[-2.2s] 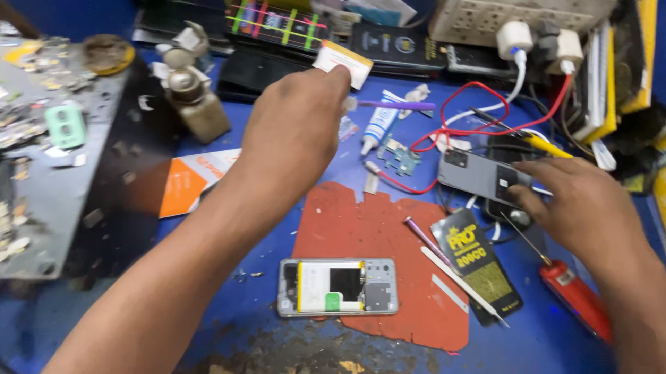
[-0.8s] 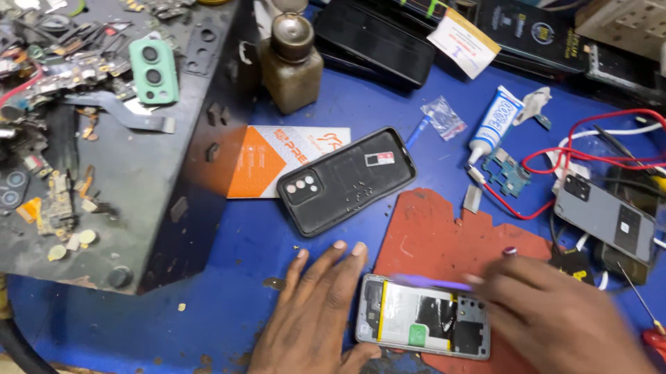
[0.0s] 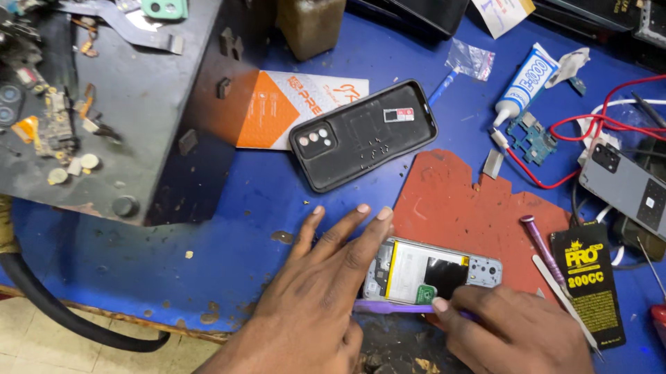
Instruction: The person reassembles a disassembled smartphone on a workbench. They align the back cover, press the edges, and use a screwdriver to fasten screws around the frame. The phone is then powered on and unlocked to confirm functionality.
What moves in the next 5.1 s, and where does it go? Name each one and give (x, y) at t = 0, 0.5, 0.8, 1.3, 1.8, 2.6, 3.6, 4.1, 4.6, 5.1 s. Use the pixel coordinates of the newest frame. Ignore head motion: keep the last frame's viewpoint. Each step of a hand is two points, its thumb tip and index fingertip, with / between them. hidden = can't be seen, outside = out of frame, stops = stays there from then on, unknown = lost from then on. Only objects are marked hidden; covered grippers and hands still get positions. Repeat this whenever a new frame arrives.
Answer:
purple toothbrush: (432, 309) (481, 339) (513, 337) (555, 342) (561, 339) (447, 323) (514, 267) (625, 274) (620, 306) (578, 362)
left hand: (347, 326)/(379, 216) (349, 319)/(383, 216) (351, 320)/(381, 213) (354, 307)/(385, 221) (354, 306)/(386, 221) (343, 334)/(387, 222) (379, 320)/(383, 221) (373, 306)/(377, 223) stops
right hand: (455, 332)/(452, 311) (490, 353)/(492, 337) (519, 365)/(511, 337) (532, 349)/(547, 334) (540, 352)/(546, 328) (453, 344)/(449, 321) (471, 286)/(471, 271) (578, 284)/(583, 269) (595, 331)/(604, 320) (546, 367)/(563, 366)

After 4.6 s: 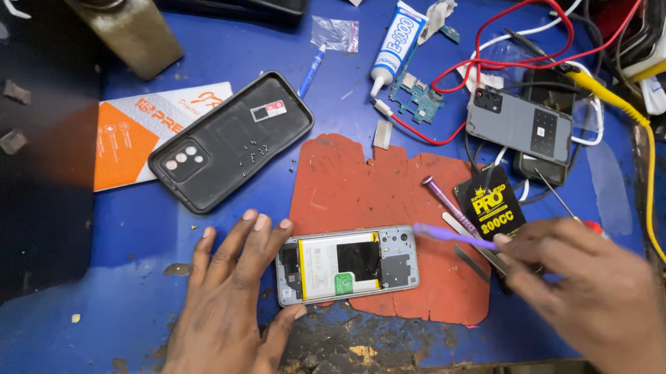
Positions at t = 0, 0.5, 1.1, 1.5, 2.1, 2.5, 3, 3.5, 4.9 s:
smartphone with exposed battery: (347, 265) (346, 265) (347, 265) (347, 266) (359, 269) (335, 236) (338, 245) (346, 250) (347, 270)
purple toothbrush: (491, 245) (487, 303) (409, 316) (376, 311) (534, 228) (548, 245) stops
left hand: (296, 307)/(273, 221) (295, 306)/(273, 225) (290, 311)/(268, 223) (295, 312)/(272, 222) (354, 319)/(338, 223) (274, 231)/(359, 197) (274, 243)/(344, 183) (280, 243)/(375, 214) (283, 271)/(359, 220)
right hand: (513, 266)/(518, 253) (489, 309)/(503, 303) (414, 310)/(430, 309) (409, 326)/(398, 307) (523, 234)/(538, 214) (479, 247)/(491, 225) (436, 255)/(444, 233) (429, 265)/(436, 244) (339, 347)/(333, 315)

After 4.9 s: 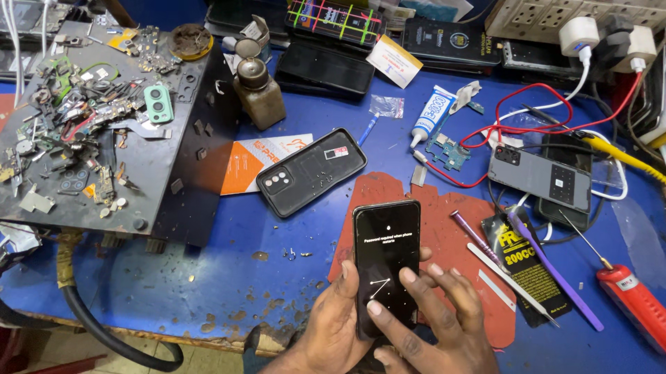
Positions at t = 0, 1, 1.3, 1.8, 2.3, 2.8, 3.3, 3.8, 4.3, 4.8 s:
smartphone with exposed battery: (387, 270) (393, 261) (412, 259) (410, 252) (417, 251) (416, 255) (409, 256) (416, 253) stops
left hand: (340, 260)/(399, 237) (346, 250)/(404, 224) (368, 248)/(412, 214) (375, 220)/(374, 184) (387, 210)/(389, 195) (385, 211)/(385, 197) (401, 221)/(383, 201) (401, 256)/(390, 191) (395, 257)/(393, 195) (395, 261)/(395, 199)
right hand: (376, 349)/(373, 313) (449, 302)/(424, 279) (470, 280)/(412, 251) (464, 274)/(412, 251) (461, 275)/(416, 250) (458, 282)/(414, 253) (452, 280)/(411, 257) (454, 275)/(414, 249) (433, 305)/(420, 252) (437, 284)/(418, 260)

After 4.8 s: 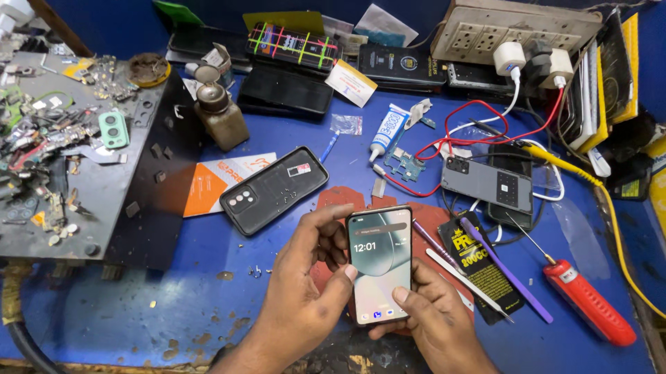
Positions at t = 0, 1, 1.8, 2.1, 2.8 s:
left hand: (353, 271)/(349, 211) (349, 270)/(350, 210) (347, 269)/(351, 210) (347, 271)/(352, 210) (332, 264)/(351, 222)
right hand: (399, 291)/(382, 269) (399, 303)/(384, 267) (400, 305)/(383, 265) (398, 291)/(382, 267) (398, 288)/(373, 270)

